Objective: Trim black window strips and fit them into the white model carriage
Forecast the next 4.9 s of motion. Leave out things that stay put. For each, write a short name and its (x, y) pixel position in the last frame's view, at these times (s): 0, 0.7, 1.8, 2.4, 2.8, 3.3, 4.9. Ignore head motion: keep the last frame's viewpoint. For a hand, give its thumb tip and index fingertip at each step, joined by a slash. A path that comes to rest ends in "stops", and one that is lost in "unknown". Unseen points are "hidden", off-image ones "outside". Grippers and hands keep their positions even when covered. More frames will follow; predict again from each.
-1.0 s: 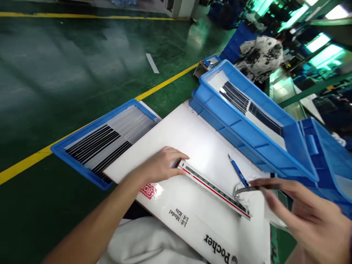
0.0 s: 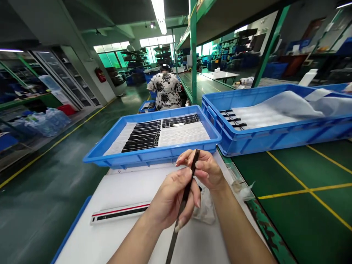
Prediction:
black window strip: (183, 203) (85, 199) (96, 195) (134, 191) (124, 189) (130, 181) (99, 201)
blue utility knife: (185, 185) (183, 185) (221, 193) (201, 149) (185, 146) (193, 142) (184, 150)
white cloth: (205, 208) (205, 208) (205, 208) (164, 167) (144, 165) (160, 156) (122, 183)
left hand: (187, 168)/(205, 175) (79, 160)/(112, 152) (105, 162)/(122, 168) (129, 176)/(162, 149) (140, 162)/(153, 157) (140, 164)/(157, 148) (94, 169)/(119, 157)
right hand: (196, 165)/(188, 165) (185, 188)/(189, 187) (214, 194)/(221, 194) (180, 158)/(192, 155) (167, 151)/(174, 151) (178, 145)/(180, 147) (160, 158)/(166, 168)

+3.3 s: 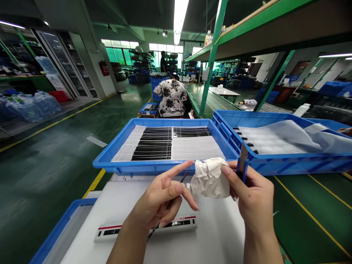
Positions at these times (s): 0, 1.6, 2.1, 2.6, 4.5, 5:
black window strip: (171, 201) (161, 230) (158, 227) (172, 230) outside hidden
blue utility knife: (242, 167) (242, 177) (234, 176) (227, 174) outside outside
white cloth: (211, 178) (199, 210) (201, 216) (200, 209) outside outside
left hand: (185, 183)/(195, 165) (153, 189)/(172, 175) (132, 198)/(178, 182) (165, 195)/(184, 176) outside unknown
right hand: (223, 167)/(222, 168) (219, 183)/(215, 192) unknown

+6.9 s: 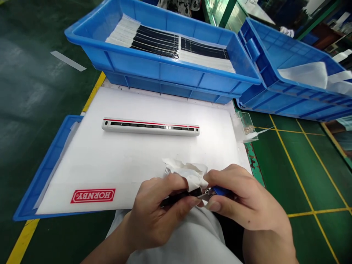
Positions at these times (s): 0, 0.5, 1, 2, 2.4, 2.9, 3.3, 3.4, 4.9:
black window strip: (178, 197) (177, 195) (177, 195) (175, 196) (175, 197) (176, 199) (174, 200) (175, 201) (179, 205)
blue utility knife: (217, 192) (216, 191) (215, 191) (214, 192) (215, 193) (216, 194) (218, 194) (218, 196) (215, 203)
white cloth: (188, 174) (187, 172) (186, 173) (185, 173) (186, 174) (185, 176) (186, 176) (187, 175) (183, 180)
left hand: (194, 199)/(197, 199) (196, 199)/(197, 197) (196, 198)/(197, 197) (194, 201)/(196, 198) (194, 202)/(196, 200) (195, 204)/(198, 200) (194, 205)/(193, 206) (195, 205)/(196, 206) (194, 207)/(191, 216)
right hand: (203, 202)/(211, 204) (200, 201)/(214, 203) (199, 202)/(212, 202) (200, 202)/(211, 203) (201, 203)/(212, 204) (201, 206)/(206, 206) (201, 205)/(204, 193) (202, 207)/(203, 188) (207, 227)/(185, 182)

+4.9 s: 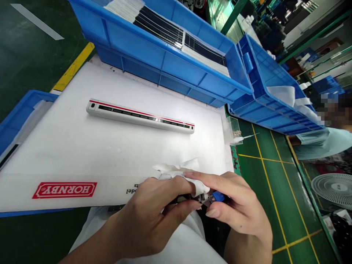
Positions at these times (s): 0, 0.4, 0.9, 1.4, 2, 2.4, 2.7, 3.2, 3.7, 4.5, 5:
left hand: (195, 201)/(193, 210) (194, 198)/(194, 208) (197, 200)/(197, 210) (198, 202)/(197, 209) (203, 203)/(202, 201) (200, 201)/(202, 202) (203, 204)/(203, 202) (202, 205)/(202, 203) (201, 206)/(202, 206) (202, 205)/(202, 204) (199, 205)/(201, 204)
right hand: (208, 220)/(186, 176) (208, 220)/(187, 175) (208, 219)/(186, 178) (211, 225)/(187, 177) (210, 217)/(187, 175) (209, 212)/(188, 177) (210, 222)/(187, 177) (210, 226)/(187, 179) (210, 231)/(186, 181) (211, 229)/(187, 183) (208, 221)/(184, 180)

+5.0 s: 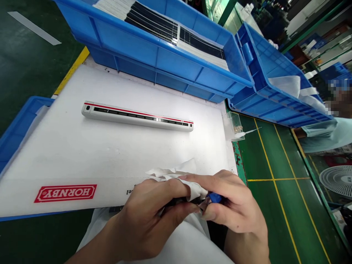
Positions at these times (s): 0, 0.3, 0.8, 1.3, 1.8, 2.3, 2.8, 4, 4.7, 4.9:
black window strip: (177, 202) (175, 201) (177, 205) (178, 206) (178, 207) (178, 208) (175, 207) (179, 211) stops
blue utility knife: (213, 198) (211, 198) (214, 200) (215, 201) (215, 200) (216, 203) (216, 203) (218, 206) stops
white cloth: (178, 173) (176, 173) (178, 176) (178, 176) (178, 177) (178, 177) (177, 177) (180, 180) stops
left hand: (196, 206)/(197, 206) (195, 208)/(196, 210) (197, 214)/(195, 214) (198, 215)/(197, 211) (199, 216)/(201, 210) (201, 216)/(200, 212) (198, 211)/(198, 210) (200, 216)/(200, 210) (200, 220)/(193, 218) (198, 221)/(196, 216)
right hand: (204, 224)/(180, 181) (201, 222)/(178, 179) (205, 234)/(179, 183) (207, 235)/(180, 184) (207, 234)/(181, 186) (208, 242)/(180, 187) (208, 237)/(176, 187) (213, 245)/(181, 189) (207, 247)/(179, 189) (209, 247)/(179, 190)

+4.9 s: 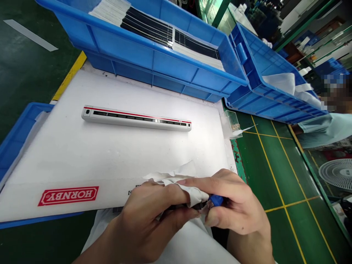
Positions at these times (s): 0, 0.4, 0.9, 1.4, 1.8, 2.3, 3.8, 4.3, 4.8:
black window strip: (178, 208) (178, 207) (178, 206) (179, 208) (181, 213) (184, 220) (186, 230) (189, 232) (194, 237)
blue utility knife: (216, 200) (215, 200) (216, 198) (217, 201) (219, 205) (220, 214) (222, 219) (222, 221) (223, 223)
white cloth: (177, 178) (176, 178) (177, 176) (177, 177) (177, 181) (178, 187) (178, 191) (178, 192) (180, 195)
left hand: (196, 213)/(195, 210) (199, 215)/(196, 209) (196, 210)/(196, 209) (198, 212)/(195, 216) (202, 219)/(203, 218) (204, 226)/(205, 224) (205, 234)/(207, 227) (207, 242)/(209, 232) (210, 250)/(218, 240)
right hand: (207, 237)/(179, 187) (206, 235)/(179, 185) (206, 234)/(179, 185) (208, 239)/(179, 185) (210, 245)/(179, 189) (209, 256)/(179, 197) (209, 259)/(179, 199) outside/(179, 201) outside/(180, 204)

